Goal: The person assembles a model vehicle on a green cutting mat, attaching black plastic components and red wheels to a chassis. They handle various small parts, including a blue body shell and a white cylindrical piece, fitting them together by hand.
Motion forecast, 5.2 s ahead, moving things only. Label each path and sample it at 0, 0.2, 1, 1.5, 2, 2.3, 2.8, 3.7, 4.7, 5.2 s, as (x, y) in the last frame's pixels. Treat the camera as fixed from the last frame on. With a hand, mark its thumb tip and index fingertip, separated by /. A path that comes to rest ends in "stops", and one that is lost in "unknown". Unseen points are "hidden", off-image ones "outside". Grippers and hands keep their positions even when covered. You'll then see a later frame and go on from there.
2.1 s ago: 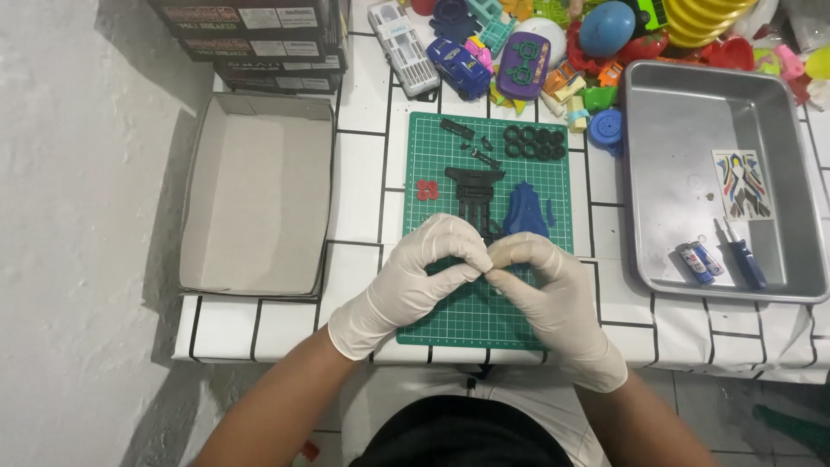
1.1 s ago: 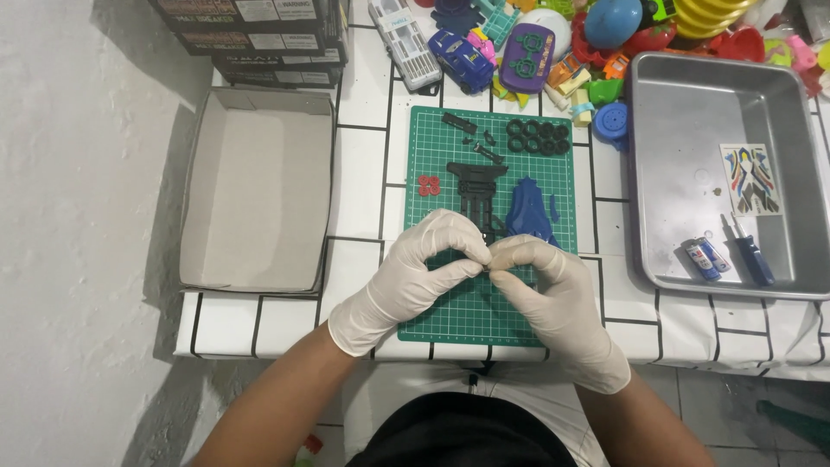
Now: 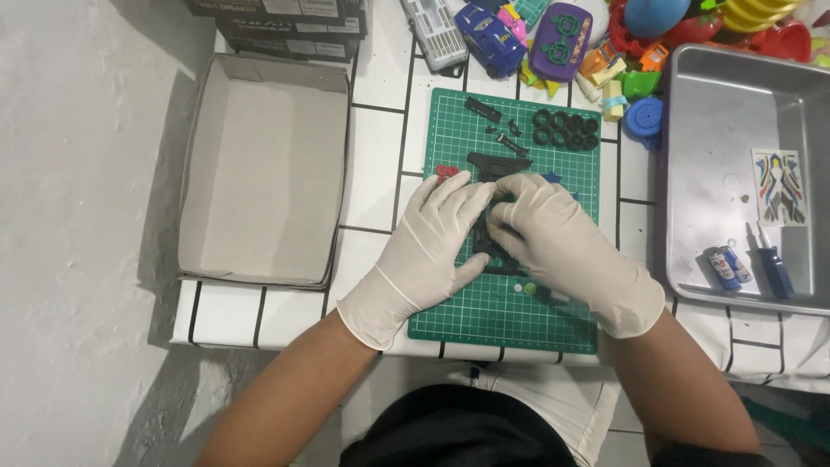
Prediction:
left hand: (484, 258)/(491, 185) (485, 257)/(492, 183) (485, 260)/(492, 187) (483, 259)/(492, 186) (484, 259)/(492, 188) (486, 261)/(491, 198) (487, 261)/(489, 199) (486, 259)/(491, 200) (473, 213)/(481, 181) (531, 166)/(531, 152)
right hand: (498, 234)/(496, 232) (498, 233)/(500, 232) (497, 232)/(497, 225) (495, 235)/(502, 231) (493, 235)/(503, 229) (493, 232)/(501, 230) (495, 232)/(502, 229) (524, 214)/(516, 210) (545, 272)/(540, 266) (541, 170)/(541, 160)

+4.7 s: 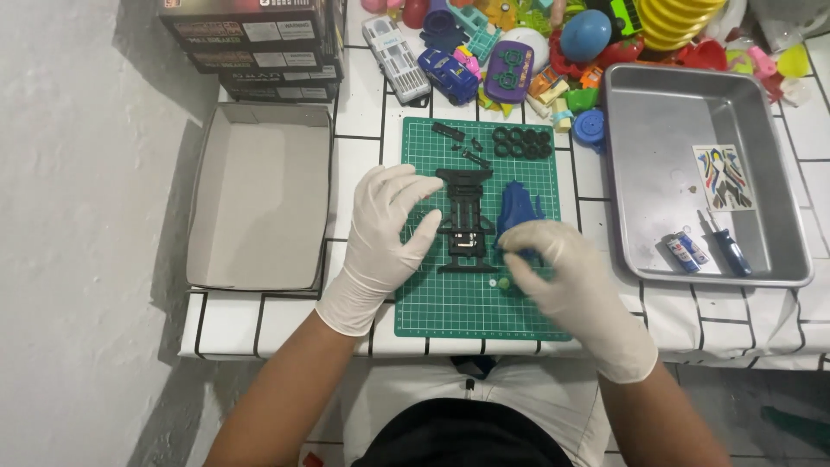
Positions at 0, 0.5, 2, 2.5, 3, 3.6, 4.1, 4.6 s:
left hand: (436, 210)/(440, 183) (482, 167)/(480, 156) (484, 166)/(492, 155) (485, 169)/(492, 161) (485, 172)/(492, 164) (487, 170)/(491, 162) (482, 168)/(490, 157) (456, 171)/(453, 138)
right hand: (507, 259)/(501, 253) (492, 171)/(489, 161) (480, 176)/(484, 166) (485, 179)/(486, 176) (482, 181)/(482, 184) (487, 179)/(485, 183) (488, 179)/(491, 178) (479, 190)/(482, 188)

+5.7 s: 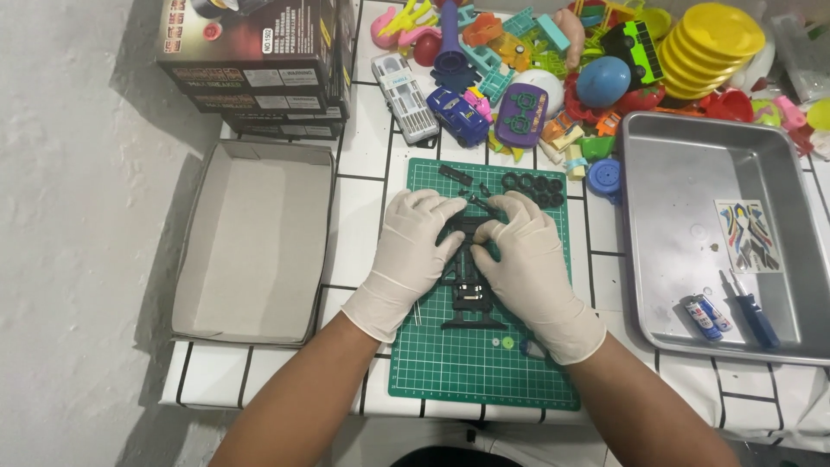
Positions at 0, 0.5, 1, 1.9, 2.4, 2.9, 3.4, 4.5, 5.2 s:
left hand: (462, 235)/(463, 203) (461, 235)/(465, 205) (465, 237)/(468, 205) (446, 212)/(414, 147) (449, 191)/(449, 183) (460, 195)/(456, 195) (460, 194)/(457, 194) (469, 256)/(464, 203) (459, 264)/(467, 191)
right hand: (479, 249)/(482, 245) (475, 248)/(480, 242) (501, 224)/(499, 219) (576, 196)/(570, 231) (547, 197)/(537, 195) (545, 200)/(536, 195) (540, 201)/(531, 196) (488, 237)/(489, 234) (482, 242)/(486, 245)

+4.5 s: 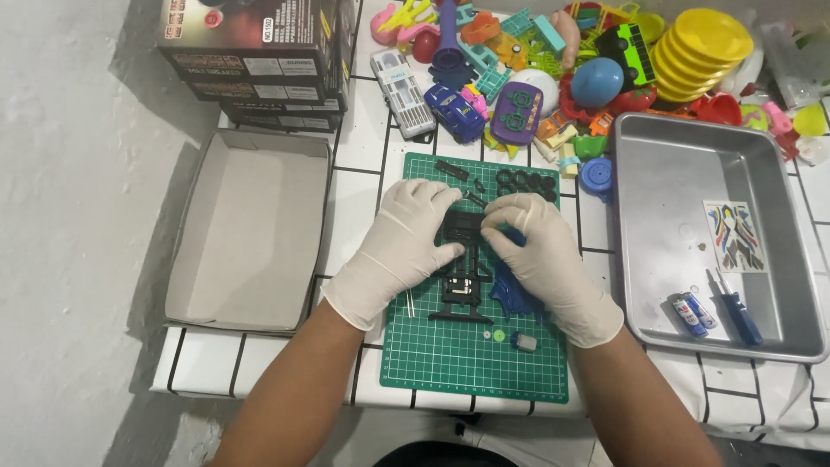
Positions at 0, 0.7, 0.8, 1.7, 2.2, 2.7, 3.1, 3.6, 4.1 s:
left hand: (464, 249)/(460, 197) (454, 258)/(463, 185) (455, 259)/(464, 186) (456, 258)/(468, 179) (453, 258)/(463, 183) (454, 261)/(464, 187) (454, 261)/(465, 188) (455, 260)/(465, 185) (447, 198)/(453, 168)
right hand: (483, 230)/(484, 227) (477, 235)/(480, 238) (477, 236)/(481, 238) (475, 238)/(478, 240) (471, 246)/(472, 239) (471, 243)/(471, 236) (470, 244)/(471, 236) (482, 236)/(475, 225) (533, 198)/(522, 183)

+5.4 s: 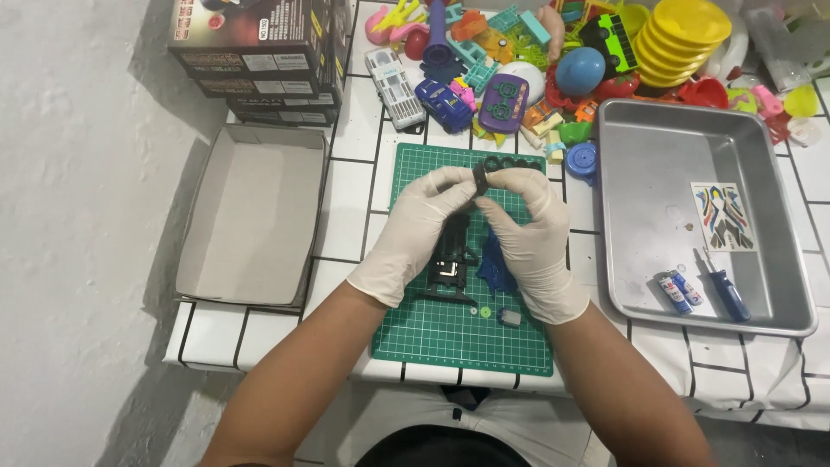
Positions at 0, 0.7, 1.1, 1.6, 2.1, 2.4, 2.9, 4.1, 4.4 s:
black model car chassis: (451, 248) (451, 248) (451, 248) (451, 248) (451, 248) (451, 248) (451, 248) (448, 238) (451, 214)
small black rectangular plastic cover: (480, 179) (465, 200) (457, 211) (457, 211) (457, 212) (457, 212) (456, 212) (458, 202) (464, 186)
left hand: (481, 184)/(482, 175) (433, 191)/(443, 170) (438, 214)/(445, 199) (436, 217)/(440, 207) (436, 220)/(438, 211) (437, 220)/(438, 211) (434, 219)/(436, 211) (443, 201)/(434, 206) (444, 187)/(440, 178)
right hand: (475, 195)/(491, 176) (474, 208)/(469, 191) (467, 220)/(461, 209) (466, 219)/(460, 210) (466, 220)/(458, 211) (467, 220)/(459, 211) (464, 218)/(456, 211) (469, 211)/(464, 204) (475, 191)/(471, 180)

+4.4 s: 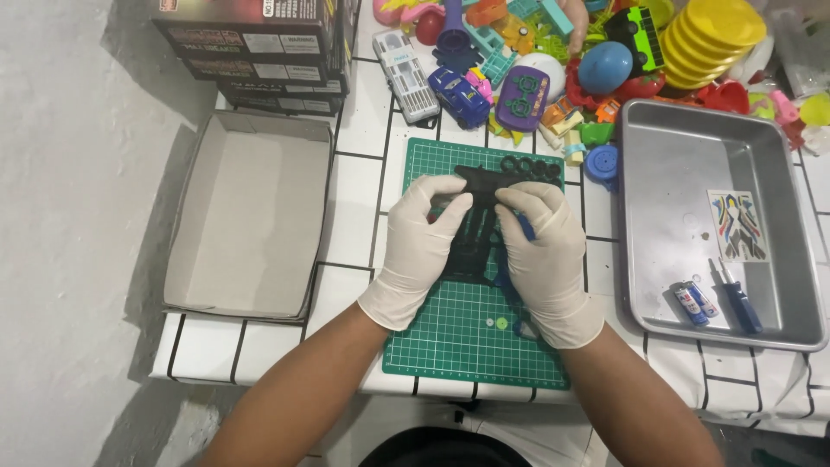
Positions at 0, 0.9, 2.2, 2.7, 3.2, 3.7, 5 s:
small black rectangular plastic cover: (482, 189) (491, 197) (488, 205) stops
left hand: (470, 195)/(465, 185) (476, 208)/(469, 188) (479, 218)/(476, 191) (473, 214)/(478, 189) (469, 205)/(472, 191) stops
right hand: (502, 200)/(500, 189) (505, 209)/(523, 200) (508, 213)/(523, 201) (500, 221)/(520, 200) (502, 218)/(517, 200) (496, 217)/(515, 210) (490, 230)/(502, 208)

